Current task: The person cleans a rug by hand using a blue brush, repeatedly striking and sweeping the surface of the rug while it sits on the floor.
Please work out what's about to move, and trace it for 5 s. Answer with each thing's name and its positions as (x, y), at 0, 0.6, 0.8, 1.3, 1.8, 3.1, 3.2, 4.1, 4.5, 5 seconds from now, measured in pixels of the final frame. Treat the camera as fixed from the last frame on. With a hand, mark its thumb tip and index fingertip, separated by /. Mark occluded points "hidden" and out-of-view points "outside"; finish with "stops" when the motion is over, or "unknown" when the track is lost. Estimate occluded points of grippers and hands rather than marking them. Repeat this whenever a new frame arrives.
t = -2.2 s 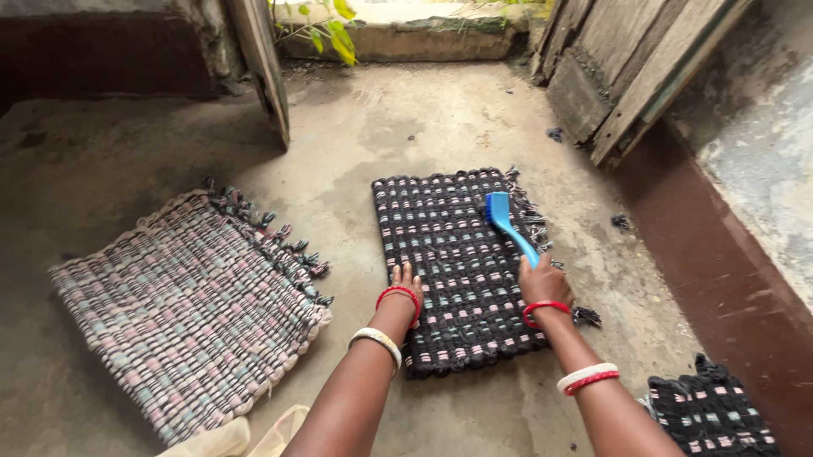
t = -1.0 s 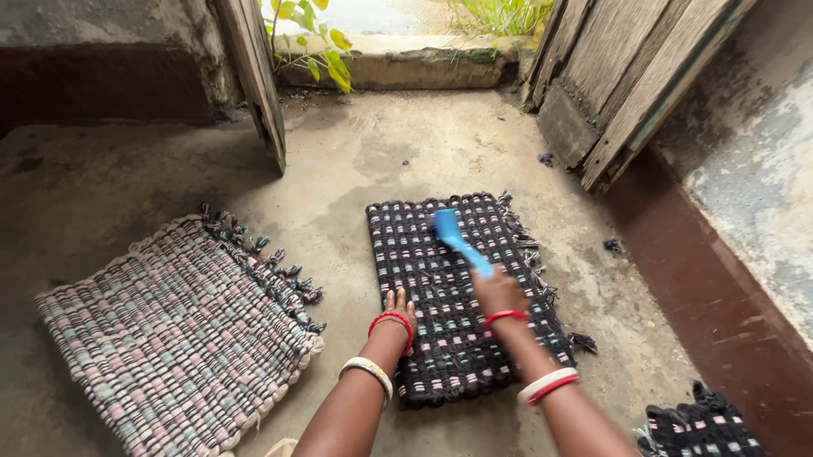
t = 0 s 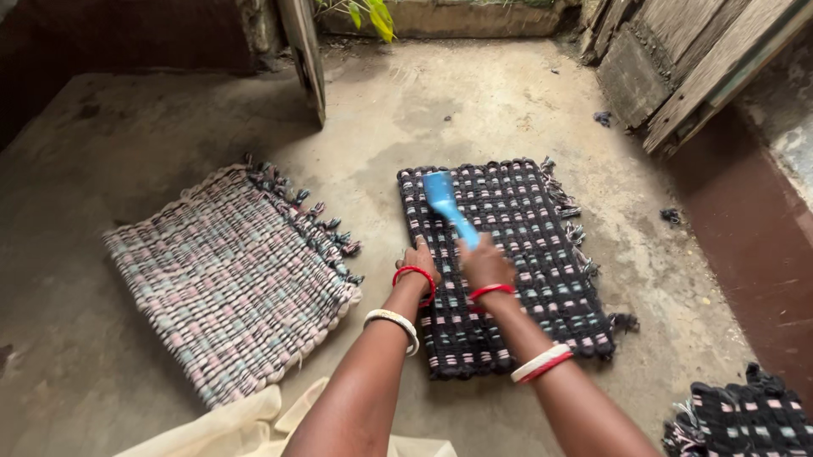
blue scrub brush: (450, 209) (482, 225) (444, 225) (468, 213) (523, 214) (525, 219) (503, 219) (444, 248) (527, 246) (532, 238)
black checkered woven rug: (497, 264) (497, 264) (497, 264) (497, 264) (497, 264) (497, 264) (497, 264) (497, 264) (497, 264) (477, 287)
left hand: (434, 275)/(416, 237) (429, 279)/(425, 258) (436, 314)/(424, 271) (442, 327)/(424, 270) (441, 331)/(423, 271) (439, 334)/(425, 265) (440, 334)/(422, 268) (438, 324)/(428, 269) (447, 333)/(455, 278) (412, 279)/(411, 262)
right hand: (463, 241)/(478, 248) (479, 261)/(500, 269) (460, 262)/(481, 267) (465, 248)/(488, 254) (528, 245)/(547, 257) (528, 252)/(551, 259) (506, 253)/(529, 261) (460, 289)/(482, 293) (535, 284)/(554, 296) (545, 279)/(564, 290)

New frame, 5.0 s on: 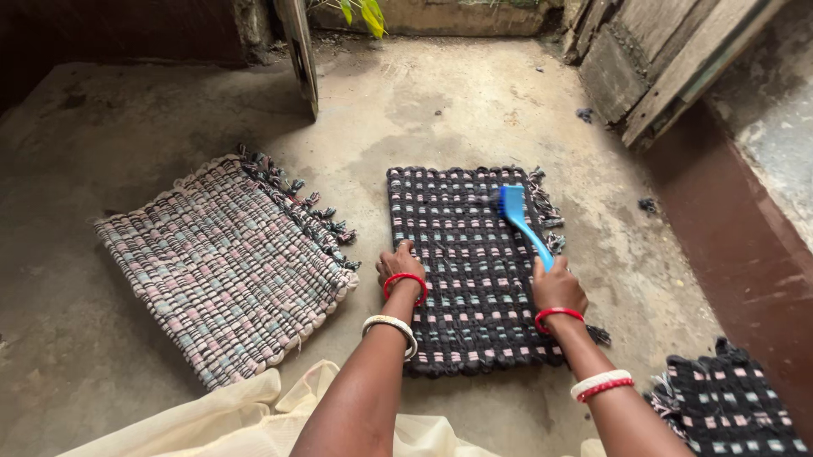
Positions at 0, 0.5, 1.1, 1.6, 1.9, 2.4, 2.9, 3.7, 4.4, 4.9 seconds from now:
blue scrub brush: (521, 222) (461, 220) (452, 223) (470, 221) (502, 211) (504, 212) (457, 225) (522, 232) (508, 229) (506, 217)
black checkered woven rug: (471, 265) (448, 248) stops
left hand: (409, 261)/(409, 245) (389, 237)/(387, 226) (421, 283)/(413, 250) (411, 271)/(419, 242) (445, 311)/(417, 251) (446, 307)/(411, 255) (442, 309)/(409, 256) (420, 301)/(408, 258) (417, 298)/(407, 257) (425, 314)/(401, 251)
right hand: (532, 259)/(549, 269) (481, 255)/(501, 259) (471, 257)/(492, 260) (474, 259)/(493, 268) (514, 242)/(531, 252) (518, 240)/(537, 251) (478, 261)/(498, 265) (531, 264)/(548, 274) (515, 263)/(536, 272) (521, 245)/(541, 255)

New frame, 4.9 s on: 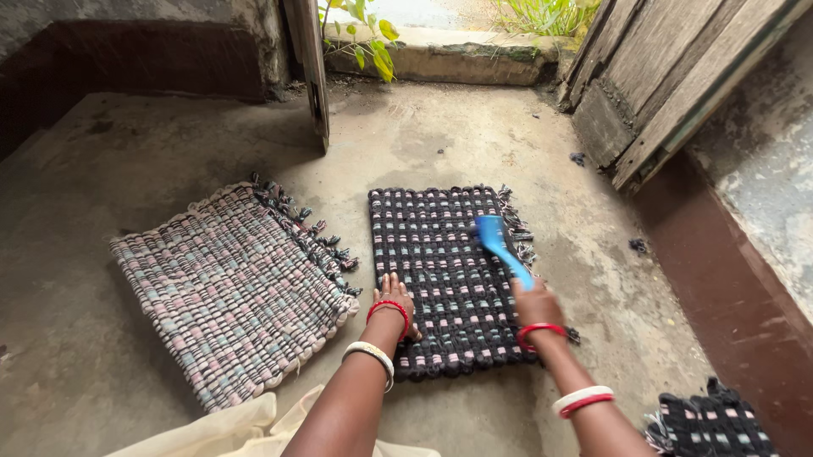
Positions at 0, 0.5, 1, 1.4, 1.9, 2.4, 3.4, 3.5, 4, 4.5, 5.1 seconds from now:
blue scrub brush: (500, 250) (428, 246) (401, 253) (504, 241) (512, 241) (517, 260) (511, 250) (512, 257) (505, 266) (466, 271) (447, 279)
black checkered woven rug: (448, 278) (448, 278) (448, 278) (448, 278) (448, 278) (448, 278) (448, 278) (448, 278) (447, 278) (472, 277) (462, 280)
left hand: (421, 343)/(399, 279) (416, 344)/(400, 278) (415, 342)/(403, 277) (420, 344)/(405, 280) (479, 349)/(461, 279) (478, 352)/(460, 282) (441, 322)/(424, 278) (413, 313)/(402, 273) (408, 300)/(395, 265) (411, 286)/(418, 258) (414, 321)/(410, 289)
right hand: (515, 278)/(534, 288) (444, 278)/(464, 283) (419, 287)/(438, 292) (518, 270)/(536, 277) (524, 273)/(542, 279) (537, 295)/(550, 294) (530, 280)/(547, 286) (523, 288)/(542, 294) (525, 299)/(543, 306) (483, 307)/(503, 312) (464, 316)/(483, 320)

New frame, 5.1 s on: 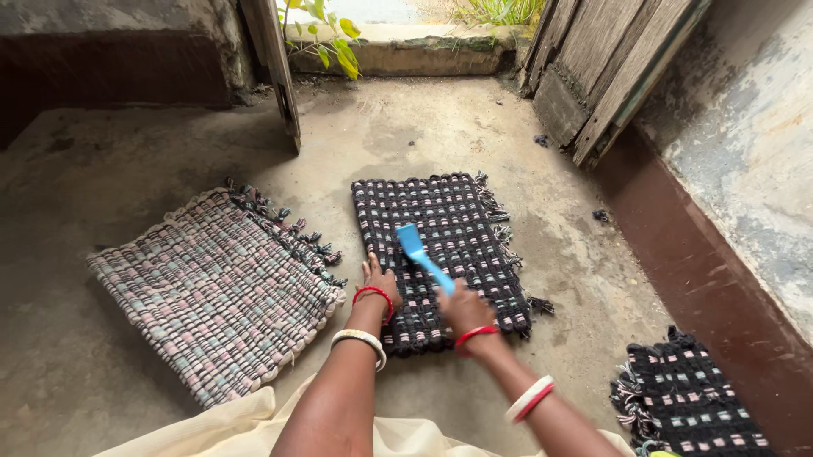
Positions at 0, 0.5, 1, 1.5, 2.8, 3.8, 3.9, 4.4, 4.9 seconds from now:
blue scrub brush: (422, 258) (428, 270) (463, 276) (491, 265) (493, 256) (432, 266) (482, 256) (444, 268) (409, 278)
left hand: (395, 301)/(389, 273) (403, 306)/(391, 271) (397, 314)/(391, 283) (394, 311)/(394, 286) (399, 316)/(395, 297) (392, 313)/(390, 297) (399, 315)/(393, 296) stops
right hand: (440, 290)/(458, 292) (439, 302)/(459, 303) (468, 310)/(489, 312) (505, 296)/(524, 302) (502, 288)/(520, 296) (452, 298)/(474, 300) (492, 285)/(512, 292) (467, 299)/(486, 303) (423, 319)/(442, 320)

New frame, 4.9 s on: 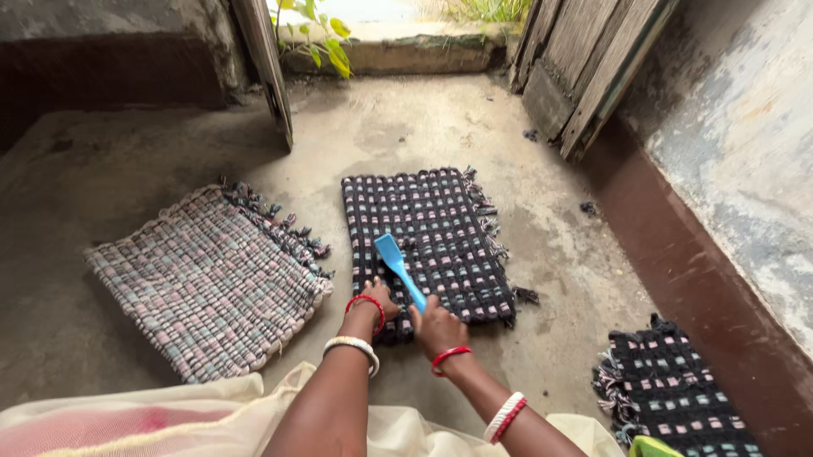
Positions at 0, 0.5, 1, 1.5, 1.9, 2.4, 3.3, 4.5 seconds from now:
blue scrub brush: (399, 269) (424, 261) (464, 250) (487, 252) (423, 267) (389, 269) (491, 239) (478, 239)
left hand: (395, 310)/(386, 292) (396, 311)/(387, 288) (398, 311)/(389, 291) (401, 309)/(392, 286) (397, 312)/(388, 291) (404, 310)/(392, 289) (399, 311)/(389, 284) (402, 277)/(381, 278)
right hand: (413, 308)/(432, 309) (428, 299)/(450, 298) (471, 284)/(494, 288) (501, 285)/(518, 291) (449, 303)/(466, 304) (410, 304)/(432, 299) (495, 266)/(511, 273) (489, 270)/(505, 278)

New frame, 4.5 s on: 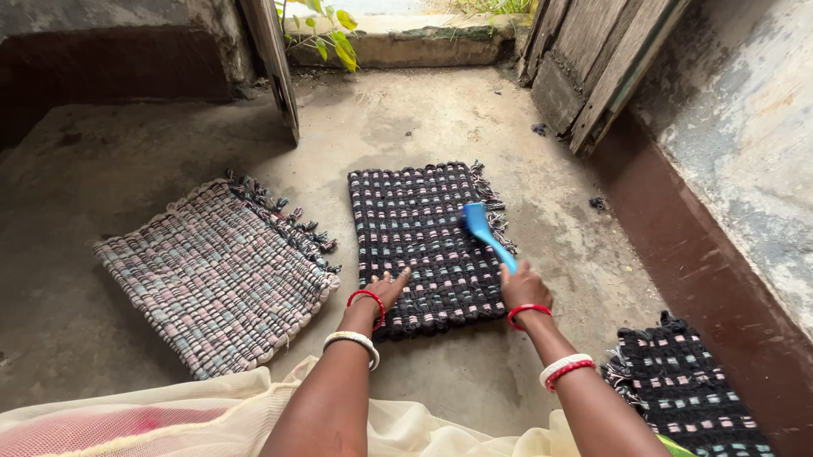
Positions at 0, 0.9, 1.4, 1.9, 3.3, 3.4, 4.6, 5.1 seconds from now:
blue scrub brush: (485, 235) (405, 253) (437, 246) (470, 242) (390, 215) (393, 210) (414, 252) (428, 244)
left hand: (409, 273)/(387, 274) (405, 266)/(383, 274) (409, 268)/(386, 274) (408, 269)/(386, 274) (397, 292)/(398, 285) (393, 288)/(392, 276) (398, 294)/(398, 291) (393, 293)/(397, 286)
right hand: (497, 266)/(513, 274) (416, 288)/(436, 290) (439, 278)/(461, 282) (475, 275)/(495, 280) (394, 246)/(413, 248) (410, 235)/(429, 237) (433, 288)/(451, 290) (431, 277)/(452, 282)

